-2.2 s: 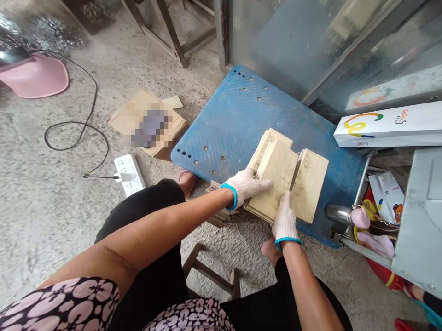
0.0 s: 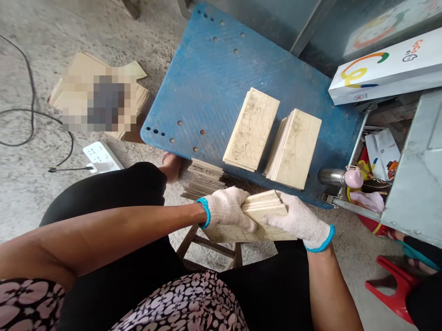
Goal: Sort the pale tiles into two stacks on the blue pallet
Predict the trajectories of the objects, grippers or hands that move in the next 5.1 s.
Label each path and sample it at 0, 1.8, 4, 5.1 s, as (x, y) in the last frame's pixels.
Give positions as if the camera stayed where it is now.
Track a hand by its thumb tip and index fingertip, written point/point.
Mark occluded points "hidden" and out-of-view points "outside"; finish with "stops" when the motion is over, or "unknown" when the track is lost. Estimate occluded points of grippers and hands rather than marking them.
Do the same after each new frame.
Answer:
bunch of pale wooden tiles: (254, 219) (226, 189) (240, 187) (240, 187)
left hand: (255, 231)/(246, 214) (225, 174)/(229, 174) (234, 159)/(233, 153) (247, 150)/(244, 148)
right hand: (261, 220)/(260, 201) (249, 198)/(254, 192) (258, 161)/(263, 169) unknown

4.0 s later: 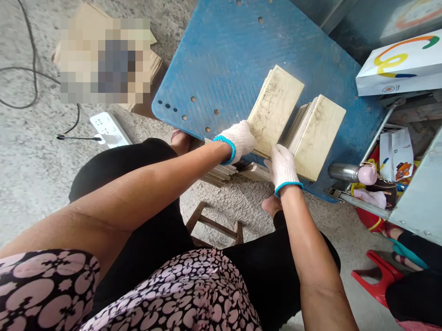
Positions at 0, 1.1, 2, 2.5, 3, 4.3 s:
bunch of pale wooden tiles: (275, 110) (277, 110) (293, 103) (275, 122) (284, 179) (247, 181)
left hand: (249, 142)/(247, 136) (264, 134)/(260, 132) (285, 121)/(276, 116) (286, 123)/(280, 117) (273, 197)/(264, 191) (242, 166)/(245, 168)

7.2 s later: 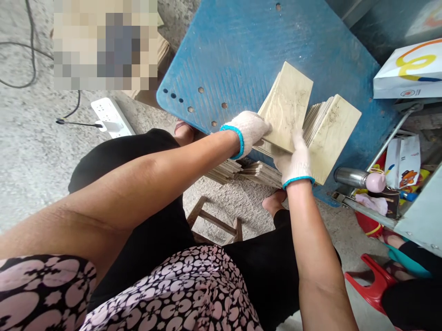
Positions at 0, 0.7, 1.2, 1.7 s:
bunch of pale wooden tiles: (285, 109) (290, 112) (277, 124) (288, 168)
left hand: (268, 130)/(268, 130) (283, 88)/(285, 100) unknown
right hand: (300, 128)/(288, 124) (300, 156)/(296, 144) (283, 173)/(275, 159) (329, 164)/(315, 151)

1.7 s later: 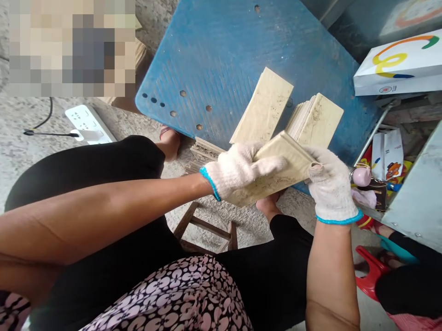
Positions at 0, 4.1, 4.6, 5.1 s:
bunch of pale wooden tiles: (271, 170) (248, 179) stops

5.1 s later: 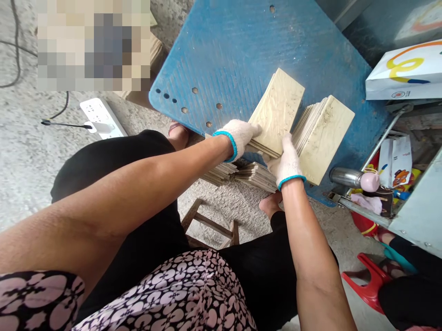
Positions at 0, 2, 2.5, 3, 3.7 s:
bunch of pale wooden tiles: (277, 113) (241, 262) (247, 265) (238, 239) (239, 196)
left hand: (263, 129)/(262, 129) (259, 227)/(265, 227) (261, 227)/(269, 231) (261, 260)/(249, 253) (241, 260)/(238, 238)
right hand: (286, 133)/(276, 133) (259, 289)/(258, 253) (264, 281)/(275, 257) (258, 241)/(264, 230) (249, 203)/(252, 197)

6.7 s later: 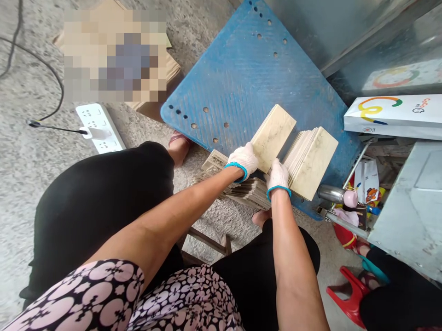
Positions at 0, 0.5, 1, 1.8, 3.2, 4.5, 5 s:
bunch of pale wooden tiles: (272, 137) (274, 137) (274, 136) (299, 158) (286, 276) (258, 257) (246, 236)
left hand: (256, 157)/(251, 152) (261, 147)/(259, 149) (270, 141)/(268, 145) (291, 180)/(285, 168) (268, 318)/(260, 250) (243, 265)/(229, 237) (236, 234)/(231, 229)
right hand: (276, 159)/(269, 159) (282, 154)/(276, 152) (281, 155)/(278, 147) (318, 194)/(300, 184) (288, 267)/(286, 248) unknown

